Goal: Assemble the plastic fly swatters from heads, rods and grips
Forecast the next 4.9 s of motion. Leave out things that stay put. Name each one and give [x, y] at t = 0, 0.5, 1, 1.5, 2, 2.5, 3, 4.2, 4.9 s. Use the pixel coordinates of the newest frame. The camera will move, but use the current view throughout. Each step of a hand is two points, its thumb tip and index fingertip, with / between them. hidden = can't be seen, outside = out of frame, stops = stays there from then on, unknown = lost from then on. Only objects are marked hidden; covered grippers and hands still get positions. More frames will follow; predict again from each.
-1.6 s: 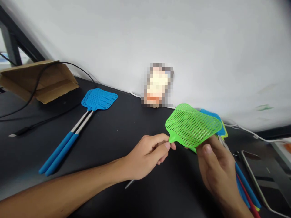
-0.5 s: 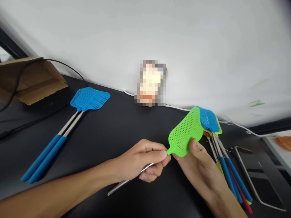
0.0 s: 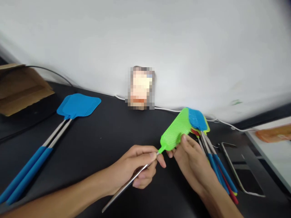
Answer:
green fly swatter head: [176, 131] [180, 136] [193, 124] [178, 124] [172, 125] stops
telescopic metal rod: [132, 180] [139, 188] [136, 172] [141, 154] [135, 159] [135, 157] [141, 135] [135, 131] [136, 130]
green handle grip: [175, 144] [175, 144] [175, 144] [175, 144] [175, 144] [167, 146] [163, 150] [166, 153] [168, 153]
left hand: [158, 153]/[162, 167] [166, 158]/[168, 164] [159, 142]/[162, 152] [146, 135]/[146, 120] [144, 143]/[144, 135] [139, 144]/[135, 152] [140, 127]/[141, 133] [128, 118]/[130, 128] [129, 118]/[131, 128]
right hand: [181, 135]/[175, 140] [185, 139]/[179, 135] [201, 128]/[195, 123] [184, 131]/[193, 120] [169, 144]/[171, 143] [164, 146]/[165, 148] [161, 150]/[158, 146] [161, 152]/[159, 145] [163, 151]/[159, 146]

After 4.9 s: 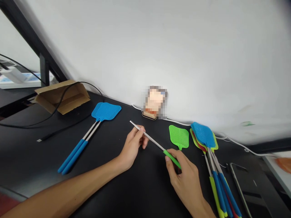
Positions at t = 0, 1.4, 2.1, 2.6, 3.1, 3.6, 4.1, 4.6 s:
telescopic metal rod: [149, 137] [153, 142] [154, 145] [156, 154] [166, 167] [189, 172] [166, 171] [199, 170]
green handle grip: [173, 160] [173, 161] [170, 165] [137, 178] [142, 186] [143, 203] [141, 199] [143, 194]
left hand: [144, 127]/[144, 134] [157, 139]/[156, 143] [159, 144]/[157, 148] [163, 149]/[155, 164] [171, 163]/[162, 182] [177, 178]/[163, 195] [168, 163]/[161, 185] [178, 182]/[166, 195]
right hand: [169, 158]/[166, 153] [169, 160]/[168, 156] [167, 164]/[164, 162] [166, 160]/[159, 161] [179, 154]/[173, 158] [224, 145]/[221, 152] [176, 158]/[168, 162] [237, 150]/[236, 154]

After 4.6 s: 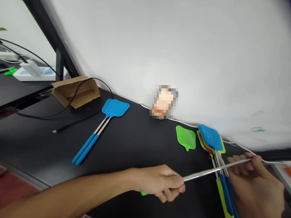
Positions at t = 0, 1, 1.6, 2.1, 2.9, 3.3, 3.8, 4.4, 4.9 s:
green fly swatter head: [186, 137] [186, 137] [185, 138] [183, 137] [207, 139] [207, 137] [200, 137] [200, 138] [196, 141]
telescopic metal rod: [210, 171] [173, 153] [167, 153] [168, 156] [168, 158] [168, 161] [168, 161] [168, 162] [167, 164]
green handle grip: [154, 190] [155, 175] [156, 178] [158, 182] stops
left hand: [191, 180]/[177, 193] [176, 153]/[182, 159] [171, 146]/[181, 149] [174, 150]/[182, 155] [175, 151]/[180, 157] [176, 156]/[180, 155] [177, 153]/[184, 154] [178, 156]/[185, 158] [177, 157]/[182, 161]
right hand: [249, 154]/[248, 158] [201, 145]/[192, 145] [179, 142]/[191, 138] [178, 142]/[188, 138] [191, 144]/[186, 147] [197, 144]/[193, 149] [191, 148]/[189, 156] [191, 148]/[189, 157] [186, 150]/[186, 161]

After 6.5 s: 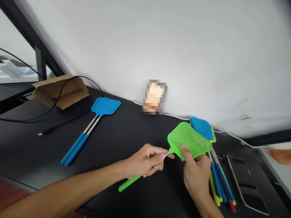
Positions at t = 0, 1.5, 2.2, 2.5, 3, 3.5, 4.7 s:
green fly swatter head: [188, 141] [204, 130] stops
telescopic metal rod: [157, 161] [211, 153] stops
green handle grip: [131, 181] [220, 183] stops
blue fly swatter head: [108, 106] [108, 106] [60, 123] [111, 112] [140, 101] [135, 103] [147, 88]
telescopic metal rod: [94, 125] [94, 125] [103, 149] [143, 133] [153, 131] [150, 132] [132, 133]
blue handle grip: [76, 150] [81, 146] [134, 169] [165, 148] [165, 158] [164, 157] [173, 142]
left hand: [169, 153]/[174, 160] [87, 144]/[82, 139] [120, 156]/[122, 158] [158, 135]/[155, 137] [157, 137]/[161, 139] [156, 136]/[157, 138] [140, 118]/[144, 112]
right hand: [181, 146]/[181, 146] [206, 160]/[207, 152] [163, 149]/[153, 148] [166, 146]/[158, 150] [162, 150]/[154, 157] [161, 150]/[155, 160] [171, 141]/[172, 138]

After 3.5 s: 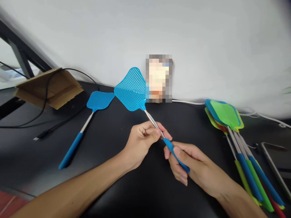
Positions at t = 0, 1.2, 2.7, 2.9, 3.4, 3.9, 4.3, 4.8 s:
blue fly swatter head: [132, 90] [145, 68] [200, 132] [194, 125] [244, 142] [190, 117] [199, 116] [193, 118]
telescopic metal rod: [155, 124] [131, 129] hidden [160, 169] [166, 184] [148, 166] [154, 171] [143, 152]
blue handle grip: [176, 156] [186, 134] hidden hidden [187, 139] stops
left hand: [164, 129]/[164, 132] [137, 107]/[143, 99] [173, 152]/[170, 162] [171, 145]/[171, 156] [179, 161]/[180, 183] [170, 140]/[175, 147] [176, 149]/[187, 154] [162, 124]/[161, 121]
right hand: [172, 147]/[166, 160] [184, 132]/[184, 128] [192, 140]/[190, 143] [196, 137]/[189, 133] [212, 131]/[212, 141] [195, 141]/[180, 131] [200, 133]/[195, 137] [207, 120]/[205, 123]

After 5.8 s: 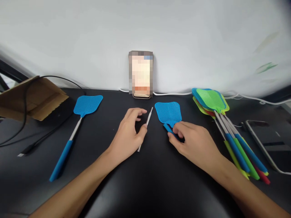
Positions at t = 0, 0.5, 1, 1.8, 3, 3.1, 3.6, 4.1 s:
telescopic metal rod: [145, 129] [156, 133] [158, 133] [156, 133] [147, 135] [145, 130] [121, 109] [130, 114]
blue handle grip: [171, 132] [172, 135] [164, 137] [164, 136] [166, 132] [167, 130] [174, 129] [174, 128]
left hand: [144, 124]/[148, 113] [153, 131]/[145, 139] [158, 138]/[154, 143] [157, 136]/[148, 143] [147, 132]/[142, 140] [148, 126]/[143, 136] [127, 106]/[127, 111] [133, 110]/[134, 114]
right hand: [171, 134]/[178, 138] [169, 132]/[180, 137] [166, 135]/[173, 139] [167, 139]/[166, 137] [169, 135]/[171, 135] [169, 134]/[171, 135] [171, 134]/[169, 132] [172, 132]/[170, 130]

